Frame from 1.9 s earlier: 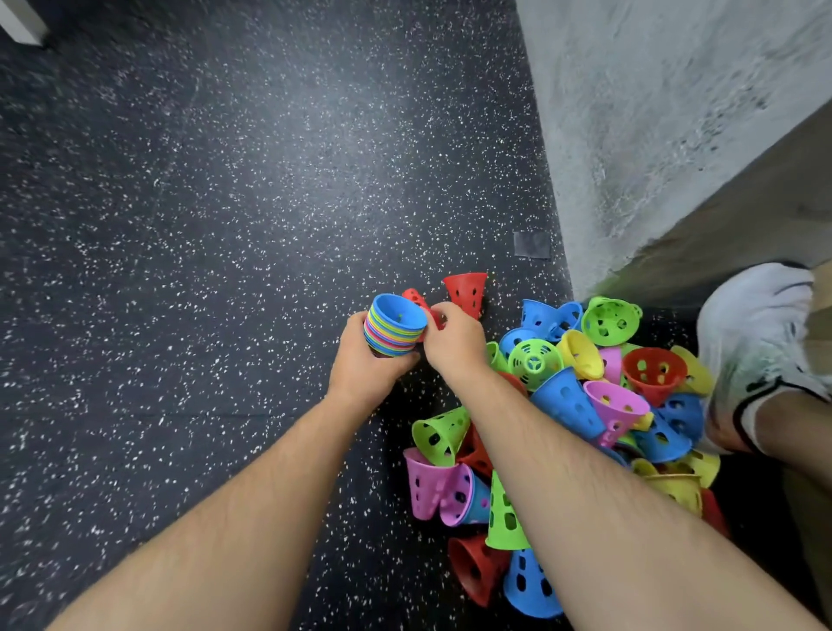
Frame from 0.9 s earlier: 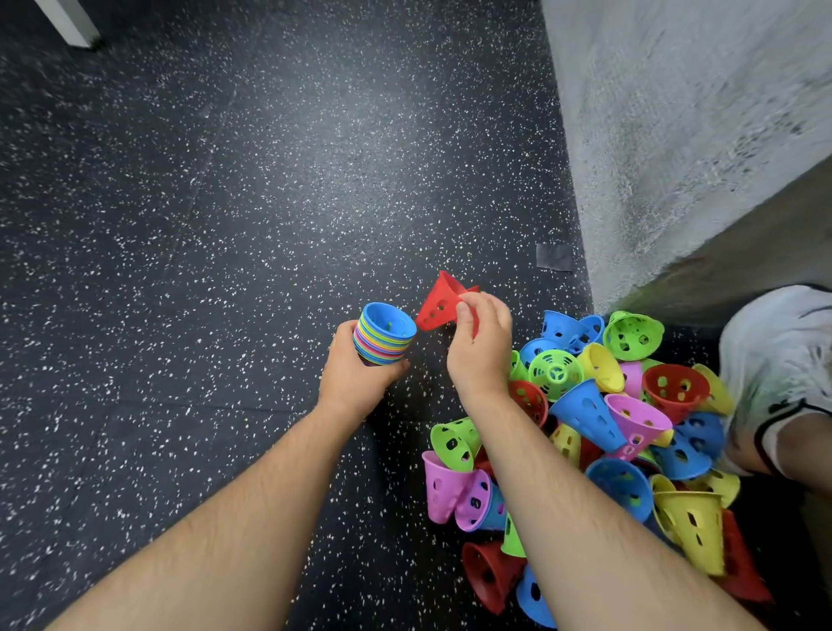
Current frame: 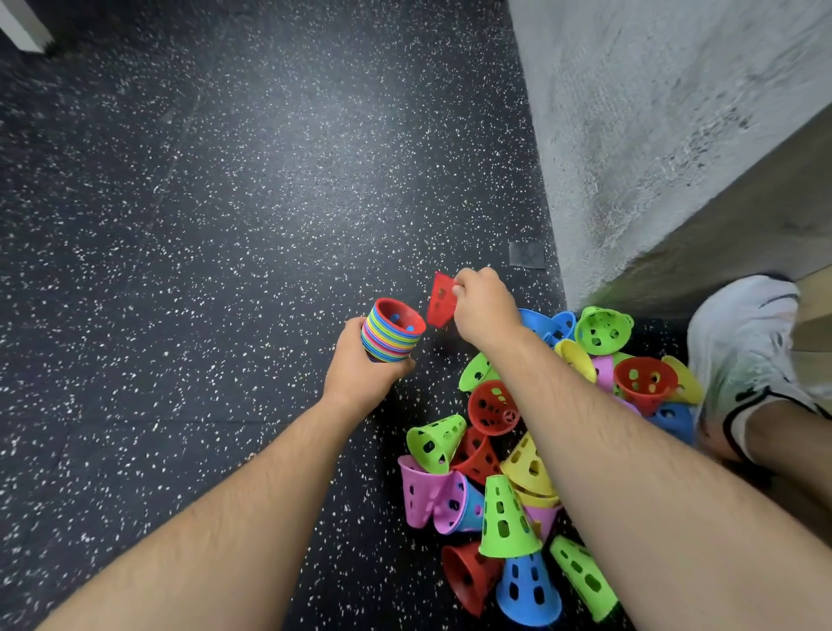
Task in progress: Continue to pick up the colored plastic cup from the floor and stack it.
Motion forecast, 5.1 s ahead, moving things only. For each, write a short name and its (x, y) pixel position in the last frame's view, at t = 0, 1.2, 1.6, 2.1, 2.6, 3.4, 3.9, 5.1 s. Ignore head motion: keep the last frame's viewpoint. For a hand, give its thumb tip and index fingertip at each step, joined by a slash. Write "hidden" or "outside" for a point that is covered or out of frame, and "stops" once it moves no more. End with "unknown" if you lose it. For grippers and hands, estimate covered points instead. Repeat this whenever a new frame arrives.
stack of multicolored plastic cups: (391, 330) (485, 461) (508, 478) (486, 481) (489, 461) (536, 459) (515, 449) (441, 438)
red plastic cup: (442, 299) (498, 442) (521, 459) (495, 461) (499, 444) hidden hidden hidden
blue plastic cup: hidden hidden hidden (539, 417) (548, 401) (539, 432) hidden hidden
pink plastic cup: (608, 420) (608, 420) (608, 420) (608, 420) (602, 420) (593, 420) (517, 422) (447, 406)
green plastic cup: (530, 379) (530, 379) (530, 379) (530, 379) (530, 379) (530, 379) (530, 379) (493, 380)
left hand: (413, 367)/(383, 335) (512, 523)/(462, 470) (545, 553)/(493, 476) (510, 540)/(471, 484) (512, 515)/(477, 466) (545, 511)/(527, 461) (535, 505)/(504, 454) (461, 490)/(429, 455)
right hand: (462, 285)/(460, 286) (557, 526)/(525, 455) (582, 526)/(539, 441) (553, 443)/(569, 386) (595, 419)/(590, 412) (622, 447)/(609, 431) (569, 460)/(554, 430) (528, 394)/(515, 385)

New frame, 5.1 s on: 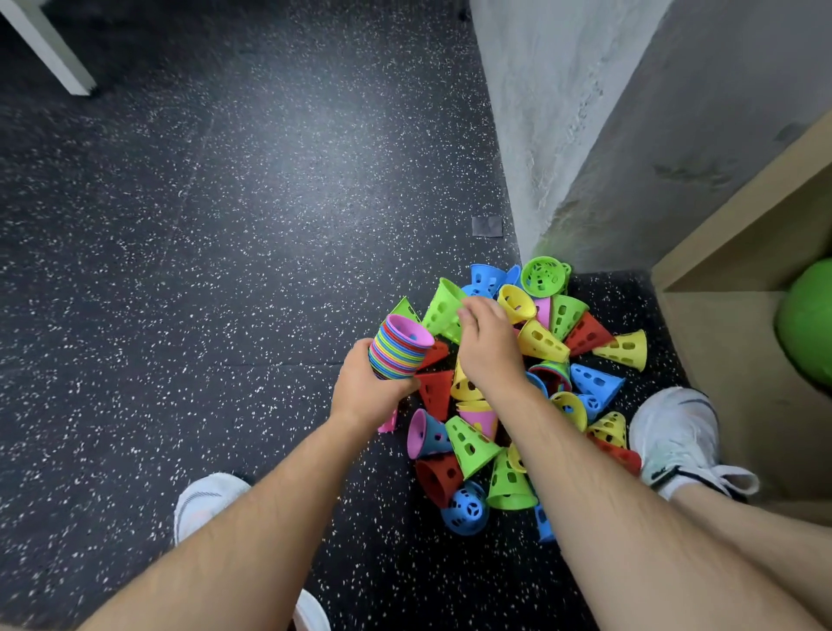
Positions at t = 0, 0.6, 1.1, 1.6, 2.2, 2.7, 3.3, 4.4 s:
stack of multicolored plastic cups: (399, 347) (365, 323) (359, 328) (344, 345) (319, 384) (336, 390) (376, 374) (397, 344)
green plastic cup: (445, 310) (367, 302) (358, 307) hidden hidden hidden hidden hidden
green plastic cup: (402, 311) (403, 316) (408, 280) (355, 325) (333, 360) (347, 368) hidden hidden
pink plastic cup: (389, 422) (389, 422) (389, 422) (389, 422) (377, 415) (376, 344) (384, 354) hidden
red plastic cup: (435, 353) (435, 353) (435, 353) (435, 353) (435, 353) (426, 352) (415, 352) (405, 325)
green plastic cup: (447, 321) (447, 321) (447, 321) (447, 321) (447, 321) (447, 321) (447, 321) (433, 336)
left hand: (415, 384)/(391, 362) (386, 357)/(360, 339) (382, 361)/(352, 342) (368, 380)/(338, 361) (344, 419)/(311, 399) (355, 428)/(327, 408) (393, 411)/(369, 395) (416, 381)/(390, 358)
right hand: (465, 311)/(458, 308) (414, 314)/(388, 282) (427, 275)/(422, 274) (386, 333)/(376, 311) (380, 399)/(390, 385) (396, 336)/(393, 334) (439, 361)/(405, 341) (451, 335)/(426, 313)

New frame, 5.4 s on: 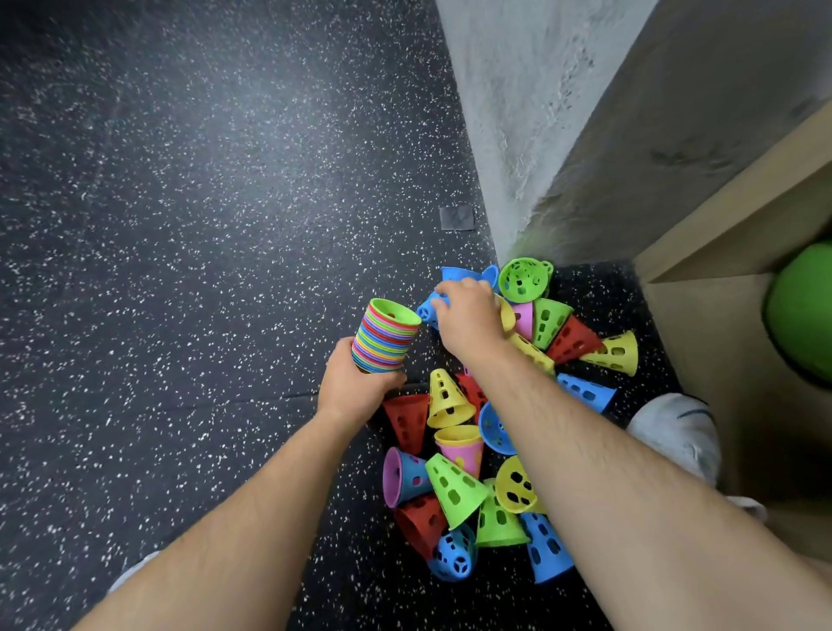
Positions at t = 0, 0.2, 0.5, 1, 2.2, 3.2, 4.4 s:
stack of multicolored plastic cups: (385, 337) (375, 332) (381, 331) (404, 304) (454, 310) (478, 297) (495, 300)
blue plastic cup: (433, 308) (424, 319) (424, 303) (417, 284) hidden hidden hidden
blue plastic cup: (459, 276) (459, 276) (459, 276) (454, 293) (456, 286) (479, 277) hidden
green plastic cup: (524, 280) (524, 280) (524, 280) (524, 280) (517, 270) (526, 242) (500, 281)
green plastic cup: hidden hidden hidden hidden hidden (553, 276) (534, 281)
left hand: (402, 378)/(374, 354) (394, 371)/(365, 347) (397, 371)/(370, 347) (418, 345)/(390, 319) (467, 355)/(444, 327) (488, 344)/(467, 313) (506, 351)/(483, 319)
right hand: (438, 297)/(439, 290) (413, 318)/(433, 295) (441, 296)/(438, 297) (468, 260)/(469, 238) (538, 278)/(524, 268) (571, 246)/(562, 238) (541, 291)/(551, 273)

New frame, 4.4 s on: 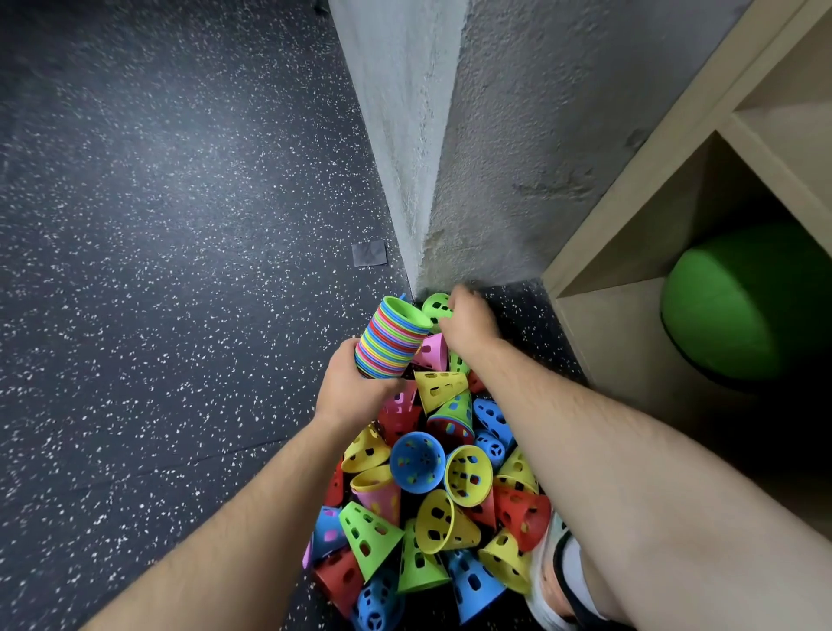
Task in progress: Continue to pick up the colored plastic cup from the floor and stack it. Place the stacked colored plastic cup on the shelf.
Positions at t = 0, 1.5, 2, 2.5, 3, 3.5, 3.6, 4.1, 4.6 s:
stack of multicolored plastic cups: (391, 338) (232, 510) (240, 513) (246, 514) (353, 326) hidden hidden hidden hidden
green plastic cup: (438, 311) (237, 482) (244, 487) (250, 487) hidden hidden hidden hidden hidden
red plastic cup: (335, 485) (335, 485) (304, 458) (280, 426) hidden hidden hidden hidden hidden
left hand: (407, 388)/(381, 358) (260, 564)/(220, 529) (260, 573)/(228, 535) (266, 573)/(231, 537) (388, 414)/(316, 319) unknown
right hand: (447, 320)/(455, 302) (304, 473)/(282, 438) (306, 465)/(308, 454) (304, 439)/(296, 425) (393, 370)/(383, 245) unknown

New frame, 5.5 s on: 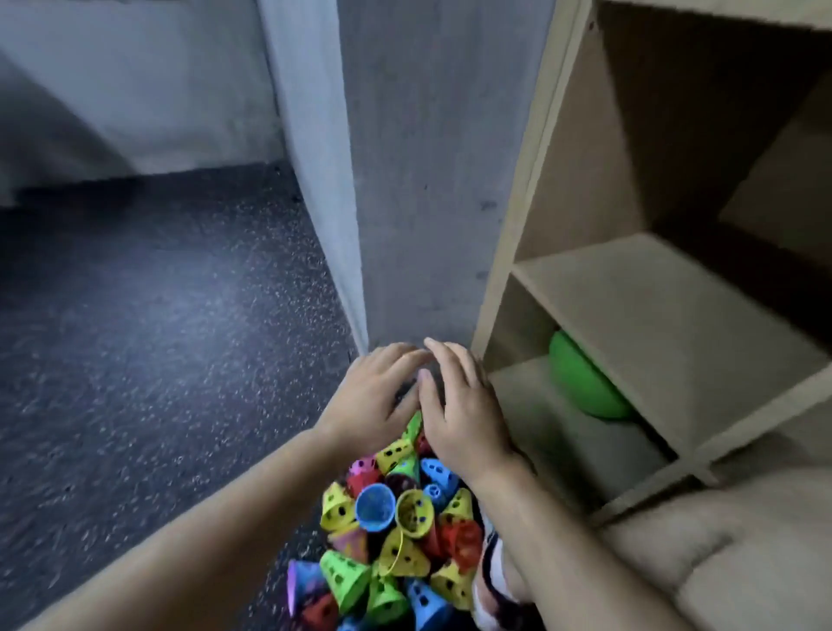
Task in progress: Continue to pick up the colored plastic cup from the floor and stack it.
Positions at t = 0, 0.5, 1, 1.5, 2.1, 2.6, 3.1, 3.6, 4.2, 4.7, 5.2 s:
blue plastic cup: outside outside outside (307, 622) outside outside outside outside outside outside outside
nested blue and pink plastic cups: (306, 584) (306, 584) (306, 584) (306, 584) (295, 598) (283, 560) outside outside (266, 625) hidden hidden
green plastic cup: (345, 578) (345, 578) (345, 578) (345, 578) (345, 578) (345, 578) (345, 578) (253, 575) (268, 559) (288, 630) outside
red plastic cup: (320, 613) (320, 613) (320, 613) (320, 613) (320, 613) (320, 613) (320, 613) (320, 613) (320, 613) (320, 613) outside
left hand: (425, 381)/(432, 358) outside/(365, 591) outside outside outside outside outside outside outside/(246, 614) outside/(275, 627) outside
right hand: (427, 371)/(428, 341) (386, 607)/(377, 566) (367, 617)/(354, 584) (328, 610)/(333, 616) (310, 606)/(272, 593) (297, 569)/(294, 566) outside/(307, 627) (284, 604)/(230, 585) (272, 562)/(269, 557) outside outside

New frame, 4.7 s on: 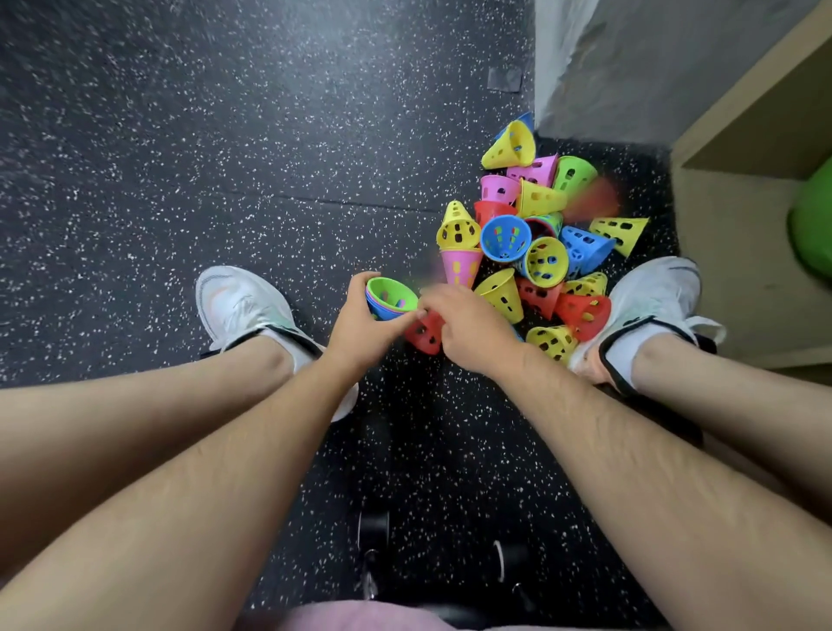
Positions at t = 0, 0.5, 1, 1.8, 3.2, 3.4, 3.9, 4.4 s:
blue plastic cup: (385, 308) (374, 316) (369, 315) (410, 341) (439, 353) (443, 351) (475, 346) (469, 342)
green plastic cup: (391, 295) (379, 303) (373, 300) hidden hidden hidden hidden hidden
red plastic cup: (424, 332) (424, 334) (436, 258) (416, 328) hidden hidden hidden hidden
green plastic cup: (464, 336) (464, 336) (464, 336) (463, 326) (443, 336) (448, 333) hidden hidden
blue plastic cup: (509, 352) (509, 352) (509, 352) hidden (502, 335) (490, 315) (486, 333) (480, 329)
yellow plastic cup: (553, 342) (553, 342) (553, 342) (553, 342) (553, 342) (547, 340) (535, 335) (535, 329)
left hand: (424, 317)/(385, 281) (413, 317)/(372, 290) (405, 315)/(364, 287) (445, 355)/(414, 314) (472, 376)/(446, 329) (478, 373)/(451, 325) (506, 370)/(483, 320) (504, 365)/(477, 315)
right hand: (442, 322)/(425, 317) (452, 333)/(410, 314) (449, 279)/(447, 280) (488, 350)/(463, 324) (535, 363)/(517, 325) (518, 332)/(515, 323) (544, 344)/(538, 328) (575, 359)/(555, 326)

